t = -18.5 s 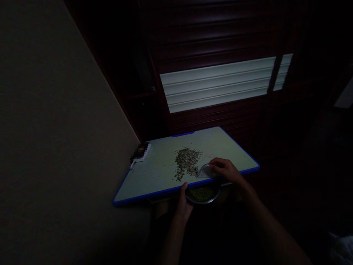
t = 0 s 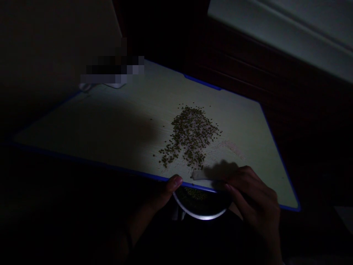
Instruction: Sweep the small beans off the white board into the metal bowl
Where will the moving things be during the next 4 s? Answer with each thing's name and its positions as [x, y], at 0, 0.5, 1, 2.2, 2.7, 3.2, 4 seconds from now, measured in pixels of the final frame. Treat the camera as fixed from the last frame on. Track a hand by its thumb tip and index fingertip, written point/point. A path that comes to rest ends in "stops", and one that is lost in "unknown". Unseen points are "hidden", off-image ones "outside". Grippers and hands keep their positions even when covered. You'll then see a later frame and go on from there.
small clear plastic scraper: [204, 176] [200, 171] [198, 179] [221, 163] [215, 156] [218, 149] [219, 165]
right hand: [227, 188]/[222, 187] [221, 181]/[217, 180] [221, 189]/[214, 189] [239, 174]/[233, 169] [231, 167]/[226, 161] [232, 156]/[225, 151] [239, 176]/[234, 172]

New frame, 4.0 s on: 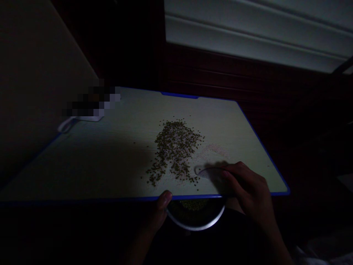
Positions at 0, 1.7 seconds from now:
small clear plastic scraper: [206, 171] [209, 180]
right hand: [225, 176]/[221, 174] [226, 181]/[224, 182]

